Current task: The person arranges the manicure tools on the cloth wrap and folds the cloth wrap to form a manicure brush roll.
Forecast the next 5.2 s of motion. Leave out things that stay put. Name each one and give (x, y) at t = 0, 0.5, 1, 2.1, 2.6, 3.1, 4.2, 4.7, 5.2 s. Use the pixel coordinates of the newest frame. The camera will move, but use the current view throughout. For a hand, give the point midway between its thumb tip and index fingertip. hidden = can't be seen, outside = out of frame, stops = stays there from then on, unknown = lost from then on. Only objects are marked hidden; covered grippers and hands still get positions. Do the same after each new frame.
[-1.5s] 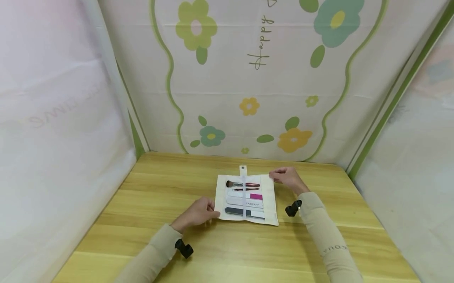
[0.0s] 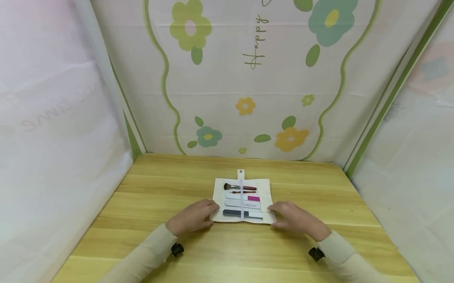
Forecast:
white cloth wrap: (243, 201) (242, 199) (242, 195) (243, 194) (243, 193) (243, 193) (243, 188) stops
left hand: (214, 218) (215, 216) (215, 206) (224, 205) (223, 205) (222, 203) (222, 184) (235, 187) (234, 187)
right hand: (271, 218) (272, 219) (271, 208) (267, 197) (265, 208) (265, 205) (266, 185) (262, 180) (242, 172)

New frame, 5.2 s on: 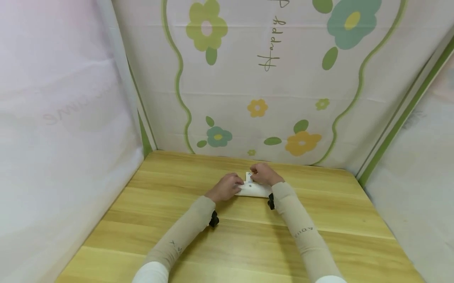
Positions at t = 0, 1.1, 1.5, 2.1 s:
right hand: (251, 174) (252, 184) stops

